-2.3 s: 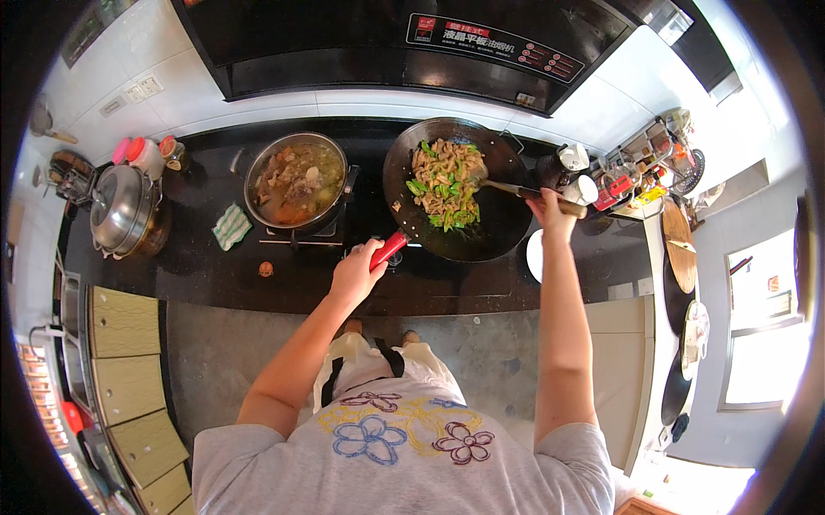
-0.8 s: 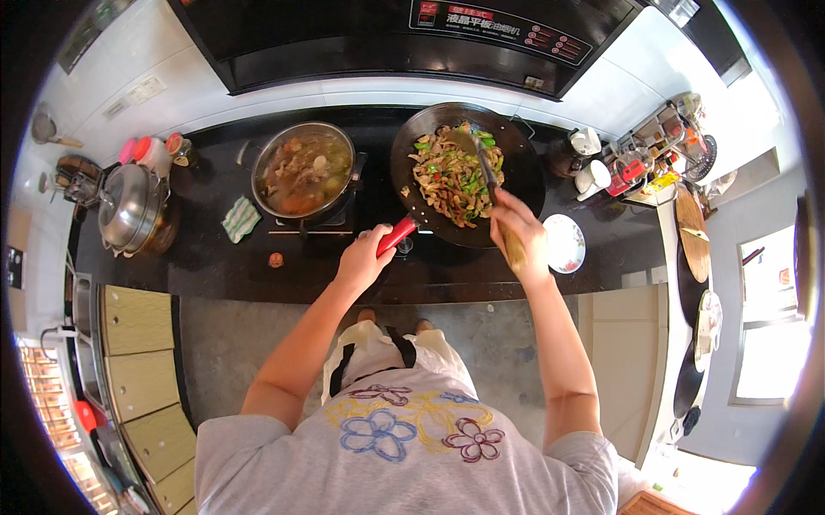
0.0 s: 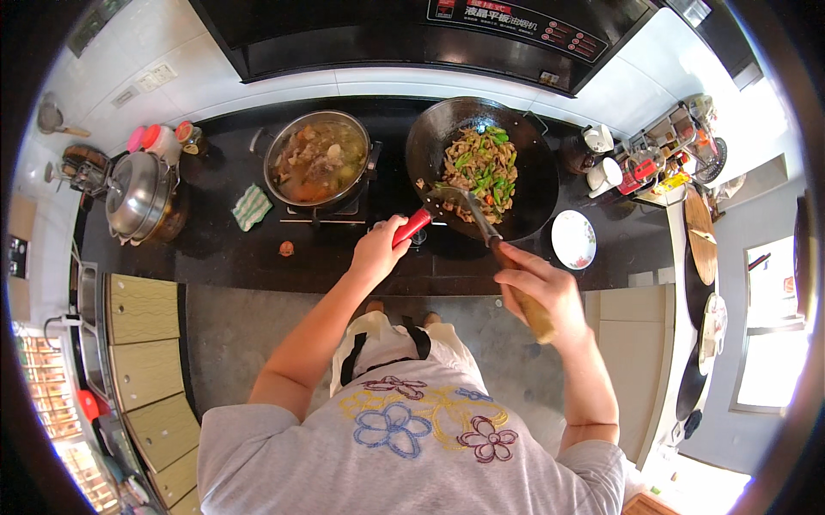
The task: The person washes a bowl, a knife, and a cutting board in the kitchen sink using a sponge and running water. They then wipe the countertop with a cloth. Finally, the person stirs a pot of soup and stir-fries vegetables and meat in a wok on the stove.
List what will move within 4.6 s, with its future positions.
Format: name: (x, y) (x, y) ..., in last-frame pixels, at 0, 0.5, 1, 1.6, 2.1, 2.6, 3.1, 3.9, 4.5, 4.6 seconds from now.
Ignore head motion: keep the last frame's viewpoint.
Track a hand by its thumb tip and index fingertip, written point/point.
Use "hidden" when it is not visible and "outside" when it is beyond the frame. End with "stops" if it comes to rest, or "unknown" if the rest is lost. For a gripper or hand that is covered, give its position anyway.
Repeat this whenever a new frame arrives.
metal spatula with wooden handle: (492, 239) (489, 213) (501, 216) (555, 189) (540, 217) (518, 187) (514, 234) (538, 184) (502, 178) (508, 204)
right hand: (513, 289)/(505, 277) (496, 245)/(496, 235) (510, 255)/(503, 244) (575, 187)/(571, 186) (556, 255)/(553, 244) (516, 227)/(514, 213) (524, 284)/(514, 265) (552, 188)/(550, 184) (512, 206)/(509, 194) (526, 248)/(519, 236)

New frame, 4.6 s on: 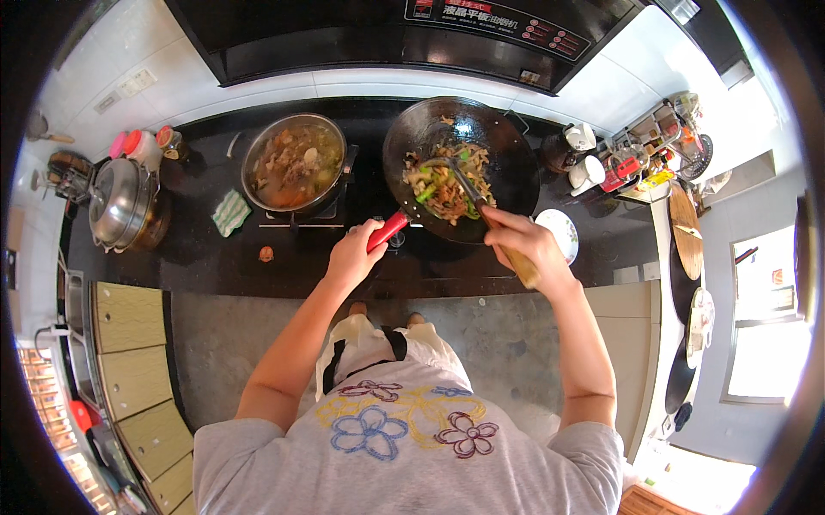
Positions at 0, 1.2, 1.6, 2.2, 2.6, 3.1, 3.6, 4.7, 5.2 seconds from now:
metal spatula with wooden handle: (482, 206) (512, 207) (501, 247) (494, 204) (472, 223) (521, 190) (511, 194) (490, 191) (478, 233)
right hand: (501, 250)/(494, 238) (527, 228)/(526, 222) (515, 308)/(511, 289) (484, 238)/(482, 224) (469, 264)/(463, 246) (524, 206)/(529, 196) (522, 202)/(522, 195) (486, 227)/(485, 214) (481, 281)/(478, 262)

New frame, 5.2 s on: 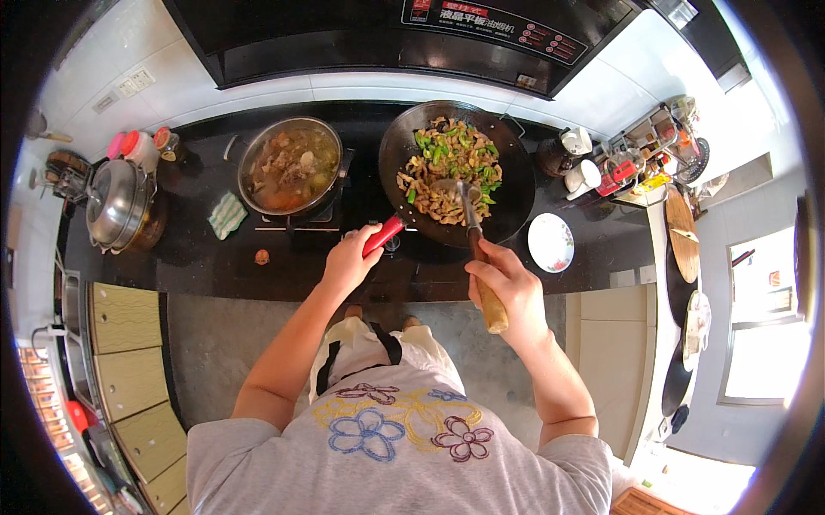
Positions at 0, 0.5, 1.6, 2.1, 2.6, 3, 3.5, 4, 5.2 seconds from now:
metal spatula with wooden handle: (474, 237) (540, 187) (477, 221) (499, 216) (515, 194) (507, 234) (480, 217) (467, 218) (469, 234)
right hand: (476, 285)/(474, 266) (553, 191)/(556, 187) (501, 268)/(491, 256) (505, 246)/(505, 234) (534, 196)/(531, 194) (521, 275)/(517, 267) (487, 258)/(480, 244) (469, 261)/(462, 248) (469, 283)/(465, 268)

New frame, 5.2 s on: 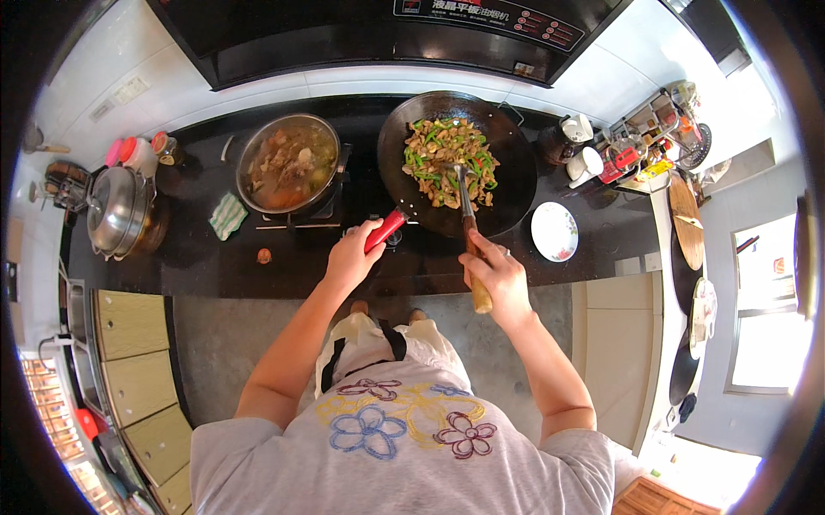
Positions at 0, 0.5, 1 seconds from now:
metal spatula with wooden handle: (469, 225) (487, 223) (462, 207)
right hand: (471, 274)/(466, 259) (488, 269)/(483, 254) (468, 257)/(459, 242)

